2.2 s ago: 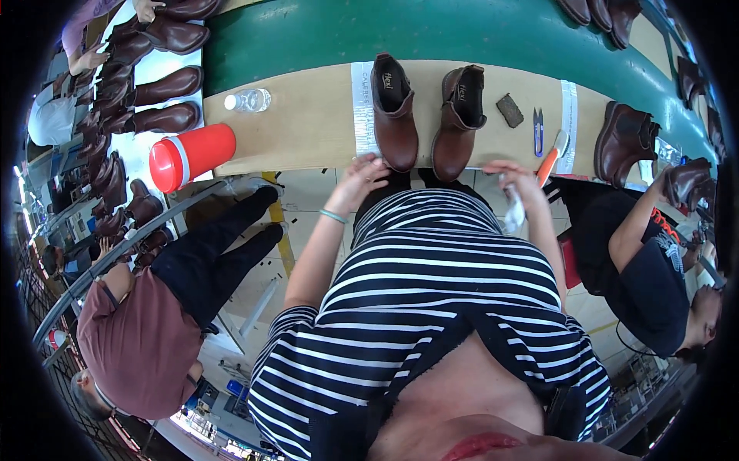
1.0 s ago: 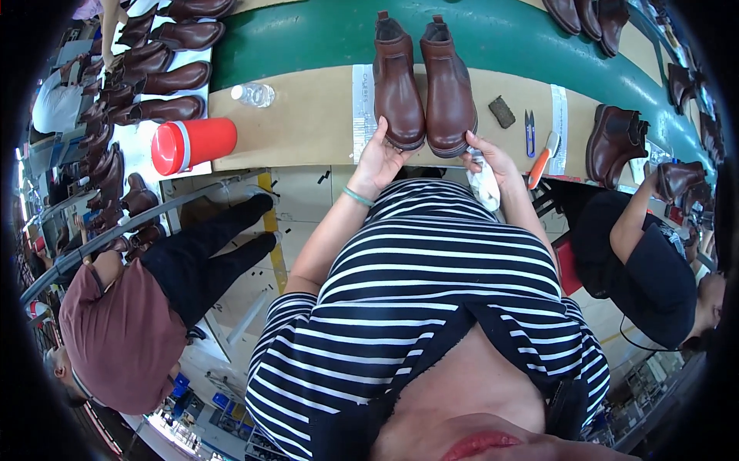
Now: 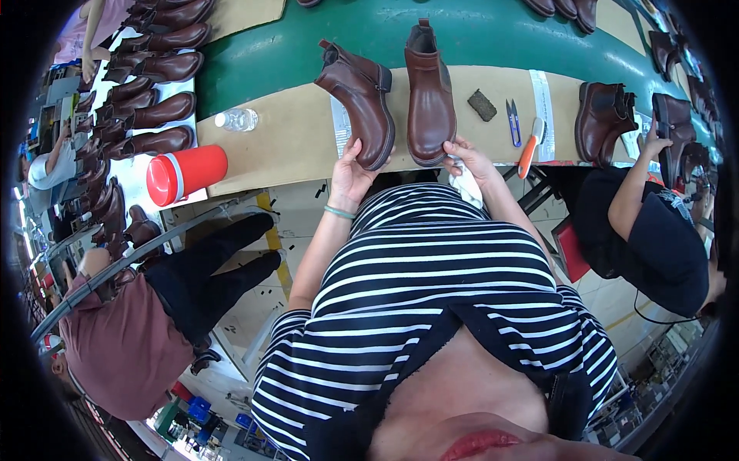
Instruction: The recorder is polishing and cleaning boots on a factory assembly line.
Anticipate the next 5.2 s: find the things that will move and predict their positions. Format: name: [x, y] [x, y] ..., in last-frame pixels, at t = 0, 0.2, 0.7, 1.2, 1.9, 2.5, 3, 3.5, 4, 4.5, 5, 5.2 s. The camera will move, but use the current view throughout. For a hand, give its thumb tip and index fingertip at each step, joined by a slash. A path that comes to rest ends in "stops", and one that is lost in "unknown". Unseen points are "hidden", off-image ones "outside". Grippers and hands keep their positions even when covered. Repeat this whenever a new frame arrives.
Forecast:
brown leather ankle boot: [430, 96] [430, 94] [430, 91] [430, 112] [439, 113] stops
small dark cleaning block: [482, 105] [482, 105] [482, 105] [487, 109] [446, 134] [450, 134] [456, 144] [458, 133] [450, 139] [469, 134] [460, 154] [455, 142]
white cloth: [465, 184] [463, 185] [476, 190] [499, 163] hidden hidden hidden hidden hidden hidden hidden hidden
left hand: [360, 142]/[363, 130] [359, 147]/[343, 131] [449, 131]/[426, 95] [445, 148]/[419, 110] [451, 156]/[421, 113] [451, 159]/[422, 114] [451, 158]/[422, 114] [450, 157]/[421, 113] [450, 157]/[422, 115] [451, 161]/[422, 116] [451, 168]/[421, 116] [453, 168]/[423, 116]
right hand: [448, 144]/[440, 138] [443, 145]/[438, 135] [450, 146]/[446, 133] [485, 117]/[493, 107] [461, 143]/[456, 128] [463, 146]/[461, 132] [468, 151]/[464, 137] [462, 144]/[460, 130] [460, 149]/[459, 134] [460, 151]/[464, 137] [458, 161]/[464, 148] [457, 152]/[463, 135]

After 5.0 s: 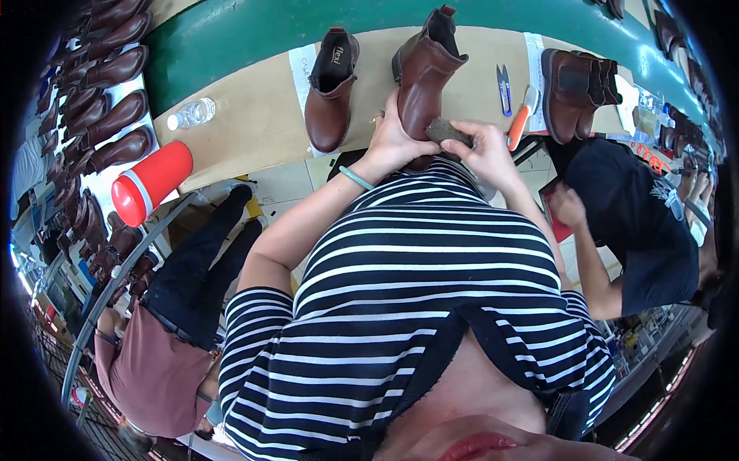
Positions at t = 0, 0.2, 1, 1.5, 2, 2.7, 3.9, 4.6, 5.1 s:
brown leather ankle boot: [425, 78] [428, 78] [422, 52] outside outside outside hidden hidden [653, 15]
small dark cleaning block: [447, 133] [442, 120] [469, 73] [463, 90] stops
white cloth: hidden hidden hidden [463, 112] [455, 97] [487, 115] [588, 135] [643, 109] [624, 121]
left hand: [437, 148]/[401, 87] [439, 148]/[404, 87] [441, 113]/[412, 56] [395, 3]/outside [412, 21]/outside [509, 15]/outside [650, 46]/[653, 14] [637, 39]/outside [638, 47]/[639, 3]
right hand: [446, 141]/[451, 125] [445, 132]/[451, 111] [468, 84]/[477, 68] [472, 88]/[462, 67] [481, 77]/[476, 51] [509, 93]/[512, 84] [601, 111]/[604, 93] [634, 57]/[652, 36] [630, 95]/[636, 80]

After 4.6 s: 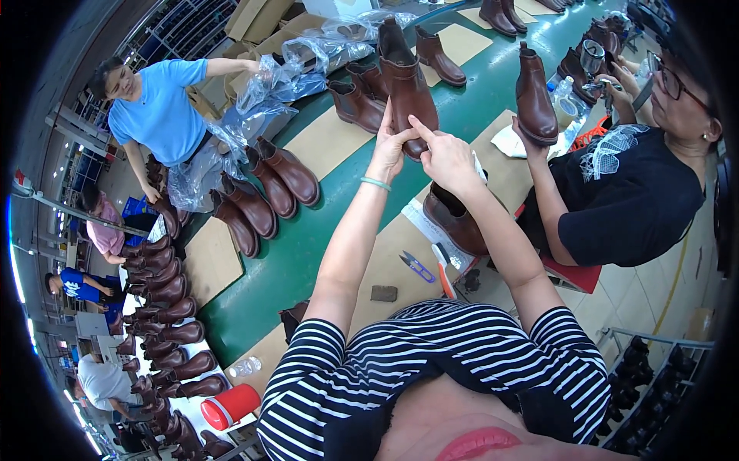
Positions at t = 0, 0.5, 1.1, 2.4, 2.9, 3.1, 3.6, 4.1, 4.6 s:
brown leather ankle boot: [293, 318] [293, 318] [293, 318] [305, 332] [309, 329] [315, 327] [318, 326] [322, 326] [332, 334]
brown leather ankle boot: [408, 86] [399, 100] [357, 187] [328, 327] [363, 292] [365, 292] [368, 288] [376, 282] [381, 284]
white cloth: [478, 171] [449, 222] [420, 249] [372, 338] [418, 308] [417, 310] [407, 273] [406, 261] [420, 262]
left hand: [420, 134]/[396, 96] [419, 145]/[393, 104] [377, 228]/[344, 185] [322, 339]/[299, 337] [308, 334]/[310, 324] [313, 332]/[315, 322] [315, 332]/[318, 325] [313, 337]/[316, 335] [303, 281]/[295, 270]
right hand: [429, 154]/[414, 117] [433, 201]/[424, 186] [407, 219]/[402, 212] [329, 325]/[332, 318] [389, 272]/[391, 277] [390, 274]/[391, 278] [366, 244]/[381, 246] [368, 242]/[377, 242] [392, 238]/[395, 241]

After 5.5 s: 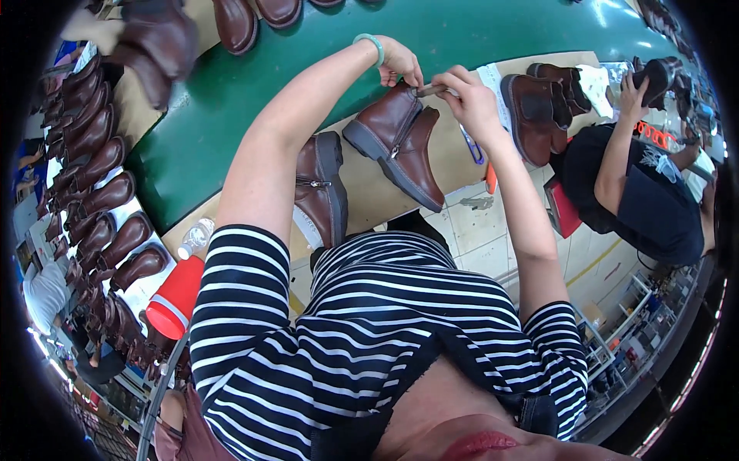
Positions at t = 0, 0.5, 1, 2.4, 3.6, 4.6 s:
brown leather ankle boot: [321, 184] [321, 184] [321, 184] [321, 184] [319, 170] [316, 191]
brown leather ankle boot: [398, 141] [395, 150] [405, 152] [399, 163] [400, 165] [364, 180]
small dark cleaning block: [431, 90] [397, 79] [409, 85] [432, 95] hidden [448, 143]
white cloth: hidden hidden hidden hidden [458, 192] [419, 234]
left hand: [410, 88]/[419, 96] [404, 94]/[414, 101] [411, 92]/[420, 97] [409, 109]/[420, 108] [280, 175]/[275, 165] [327, 216]/[310, 189]
right hand: [445, 94]/[440, 81] [416, 91]/[405, 77] [427, 94]/[411, 81] [440, 108]/[429, 92] [432, 148]/[431, 141] [383, 188]/[379, 178]

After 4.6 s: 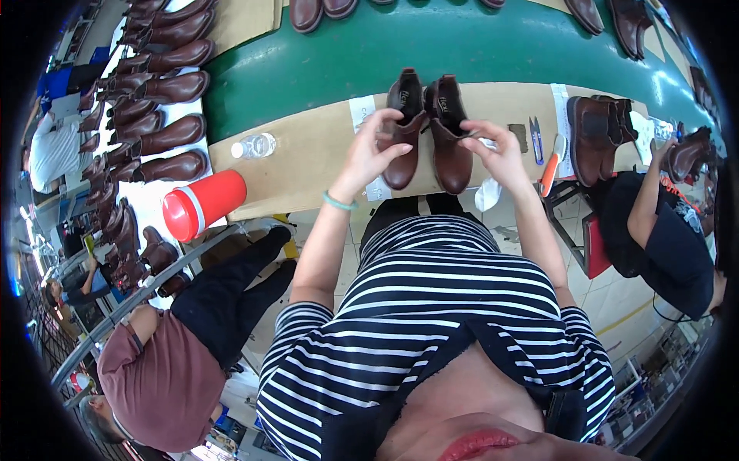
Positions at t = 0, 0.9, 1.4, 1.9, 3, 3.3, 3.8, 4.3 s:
brown leather ankle boot: [402, 129] [407, 130] [397, 114] [372, 125] [359, 120] stops
brown leather ankle boot: [449, 133] [454, 133] [462, 135] [464, 118] [467, 118] [460, 117] stops
white cloth: [487, 191] [489, 212] [482, 214] [503, 172] [516, 164] [498, 148] [482, 153] [470, 155]
left hand: [408, 151]/[401, 121] [393, 160]/[376, 143] [404, 155]/[381, 141] [360, 172]/[340, 156] [370, 168]/[345, 149] [424, 107]/[415, 104] [435, 99]/[421, 101] [436, 98]/[421, 100]
right hand: [468, 138]/[466, 131] [481, 163]/[476, 161] [476, 167]/[474, 162] [484, 166]/[504, 158] [500, 168]/[507, 141] [489, 124]/[482, 116] [457, 101]/[459, 100] [452, 103]/[455, 102]

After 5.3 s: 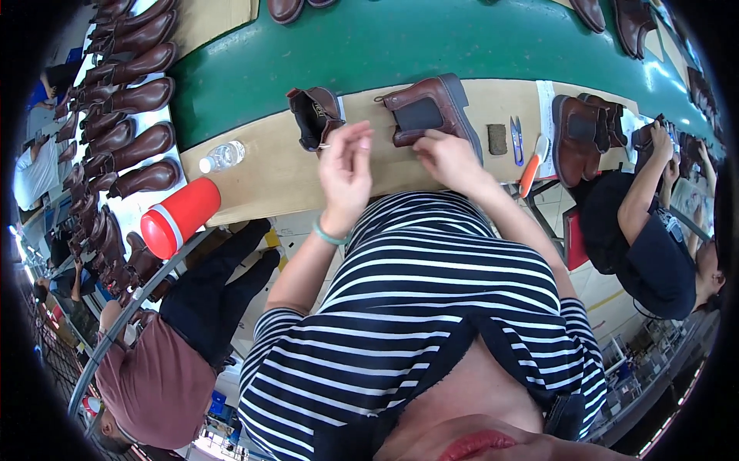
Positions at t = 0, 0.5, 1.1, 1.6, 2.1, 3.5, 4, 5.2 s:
brown leather ankle boot: [318, 119] [318, 119] [318, 119] [318, 119] [365, 126] outside outside outside
brown leather ankle boot: [433, 115] [429, 123] [436, 124] [435, 112] [405, 127] outside outside outside
white cloth: [456, 151] [461, 146] [485, 109] [449, 132] [435, 168] [571, 14] [551, 123] [437, 105]
pair of brown leather boots: hidden outside outside outside outside outside outside [381, 158]
left hand: [365, 139]/[364, 124] [403, 108]/[381, 98] [406, 107]/[381, 95] [361, 146]/[346, 128] [371, 143]/[363, 138] outside [474, 17]/[452, 8] [398, 70]/[389, 62]
right hand: [427, 155]/[422, 149] [423, 99]/[425, 100] [441, 103]/[438, 98] [410, 142]/[410, 141] [405, 124]/[392, 104] outside [549, 96]/[542, 79] [420, 54]/[424, 49]

